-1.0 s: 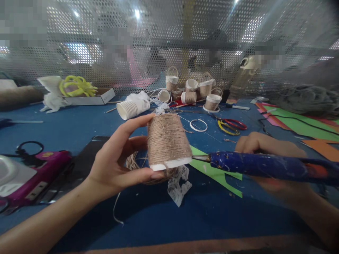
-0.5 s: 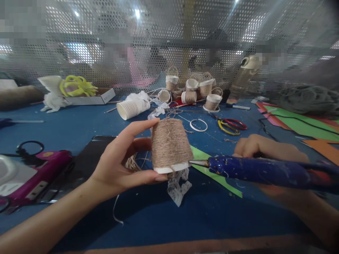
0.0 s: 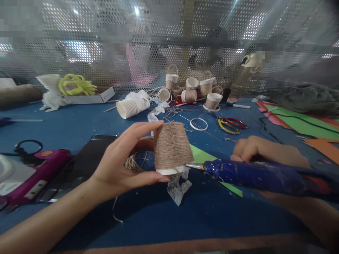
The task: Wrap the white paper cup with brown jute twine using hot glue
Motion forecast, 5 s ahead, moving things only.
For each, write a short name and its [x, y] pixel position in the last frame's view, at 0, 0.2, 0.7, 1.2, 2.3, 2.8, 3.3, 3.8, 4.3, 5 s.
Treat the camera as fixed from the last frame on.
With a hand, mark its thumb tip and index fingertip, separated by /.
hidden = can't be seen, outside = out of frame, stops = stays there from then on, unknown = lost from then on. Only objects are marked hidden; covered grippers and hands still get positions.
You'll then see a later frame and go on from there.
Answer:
twine-wrapped paper cup: [173, 148] [173, 149] [169, 145] [170, 147] [159, 128] [166, 141] [166, 141] [169, 146] [170, 152] [169, 154]
blue hot glue gun: [262, 176] [262, 178] [256, 175] [253, 182] [203, 155] [196, 154] [196, 154] [196, 154] [196, 154] hidden
coil of brown jute twine: [133, 162] [133, 162] [133, 162] [133, 162] [133, 162] [133, 162] [126, 163] [131, 165] [132, 168] [133, 169]
left hand: [167, 179]/[163, 124] [169, 176]/[165, 123] [170, 169]/[168, 121] [169, 168]/[170, 125] [156, 150]/[147, 107] [165, 173]/[149, 114] [166, 170]/[155, 117] [170, 179]/[160, 122] [169, 186]/[156, 125] [168, 187]/[154, 123]
right hand: [230, 158]/[249, 169] [229, 160]/[247, 168] [227, 155]/[244, 165] [227, 157]/[241, 169] [219, 158]/[201, 145] [174, 205]/[165, 171] [204, 169]/[196, 180] [205, 156]/[208, 172] [203, 161]/[210, 178] [201, 160]/[212, 179]

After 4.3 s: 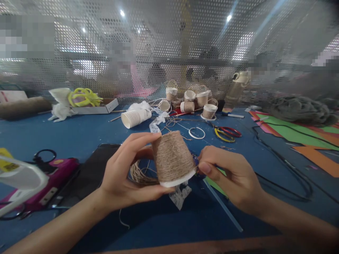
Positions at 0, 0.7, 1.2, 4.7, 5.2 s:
twine-wrapped paper cup: [173, 159] [173, 160] [174, 162] [185, 180] [182, 180]
coil of brown jute twine: [143, 172] [144, 173] [144, 175] [155, 164] [155, 164]
right hand: [200, 166]/[207, 181] [199, 165]/[209, 182] [199, 168]/[209, 184] [194, 214]/[189, 157] [195, 216]/[187, 157]

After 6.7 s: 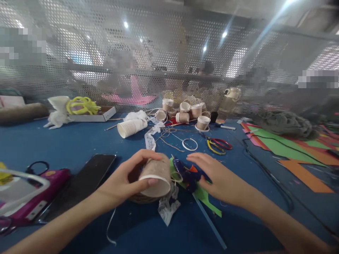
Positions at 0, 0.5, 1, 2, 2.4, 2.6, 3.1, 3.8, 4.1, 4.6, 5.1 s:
twine-wrapped paper cup: [156, 177] [158, 184] [160, 178] [164, 180] [165, 183] [169, 184] [174, 196] [166, 173] [160, 166] [159, 167] [161, 169]
blue hot glue gun: [188, 175] [186, 171] [200, 165] [211, 146] [223, 149] [222, 152] [214, 163] [212, 160] [223, 162] [228, 182] [229, 183]
notched green paper scrap: [200, 194] [200, 194] [192, 177] [190, 182] stops
left hand: [156, 180]/[160, 161] [159, 181]/[163, 166] [158, 190]/[158, 159] [158, 200]/[161, 161] [162, 206]/[162, 180] [158, 203]/[157, 187] [165, 229]/[169, 175] [161, 196]/[157, 160] [158, 189]/[153, 155] [154, 191]/[152, 157] [153, 194]/[152, 161]
right hand: [203, 177]/[186, 162] [202, 178]/[193, 171] [202, 170]/[196, 166] [204, 149]/[204, 161] [206, 153]/[209, 165] [205, 154]/[206, 165] [204, 171]/[199, 177] [202, 171]/[195, 175] [206, 170]/[200, 172] [209, 188]/[220, 187] [208, 189]/[221, 188]

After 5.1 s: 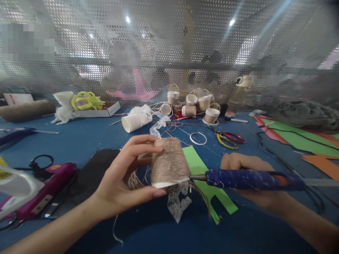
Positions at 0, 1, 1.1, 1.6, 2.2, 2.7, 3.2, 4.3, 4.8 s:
blue hot glue gun: [252, 180] [253, 185] [255, 184] [254, 184] [253, 188] [253, 185] [253, 188] [252, 191] [253, 191]
left hand: [162, 191]/[160, 153] [167, 200]/[169, 161] [166, 198]/[166, 159] [164, 196]/[166, 158] [168, 199]/[170, 160] [166, 194]/[168, 158] [167, 198]/[169, 159] [170, 198]/[170, 160] [171, 198]/[171, 160]
right hand: [226, 186]/[240, 184] [225, 190]/[240, 186] [226, 188]/[241, 185] [226, 188]/[240, 186] [225, 191]/[239, 189] [224, 189]/[241, 187] [226, 191]/[241, 188] stops

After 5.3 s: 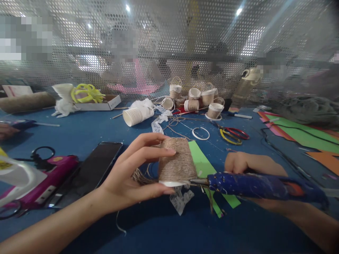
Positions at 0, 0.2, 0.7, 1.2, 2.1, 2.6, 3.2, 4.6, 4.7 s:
twine-wrapped paper cup: [176, 162] [177, 162] [177, 162] [178, 164] [177, 162] [175, 157] [176, 159] [169, 158] [171, 160]
blue hot glue gun: [258, 186] [259, 186] [258, 187] [256, 190] [254, 190] [258, 185] [256, 188] [253, 191] [253, 193]
left hand: [173, 193]/[174, 155] [174, 193]/[175, 154] [176, 193]/[176, 154] [177, 193]/[179, 157] [175, 185]/[174, 156] [171, 180]/[169, 153] [173, 181]/[174, 154] [170, 183]/[169, 155] [172, 186]/[171, 158]
right hand: [229, 189]/[244, 185] [229, 189]/[243, 184] [227, 187]/[243, 185] [227, 189]/[242, 188] [227, 184]/[239, 184] [230, 174]/[249, 182] [225, 174]/[246, 182] [222, 176]/[243, 185] [223, 179]/[243, 187]

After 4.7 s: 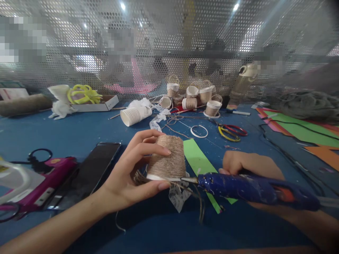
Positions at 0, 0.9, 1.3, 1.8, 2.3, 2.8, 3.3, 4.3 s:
blue hot glue gun: [250, 188] [250, 192] [251, 188] [251, 191] [250, 188] [250, 189] [248, 177] [211, 166]
left hand: [169, 184]/[168, 156] [172, 188]/[171, 158] [164, 182]/[163, 151] [167, 187]/[164, 152] [165, 185]/[162, 151] [166, 183]/[163, 150] [170, 191]/[169, 156] [171, 192]/[169, 157]
right hand: [220, 176]/[241, 183] [219, 175]/[238, 184] [220, 174]/[240, 180] [220, 173]/[240, 183] [220, 174]/[239, 181] [219, 177]/[238, 181] [222, 171]/[234, 175] [218, 169]/[200, 157]

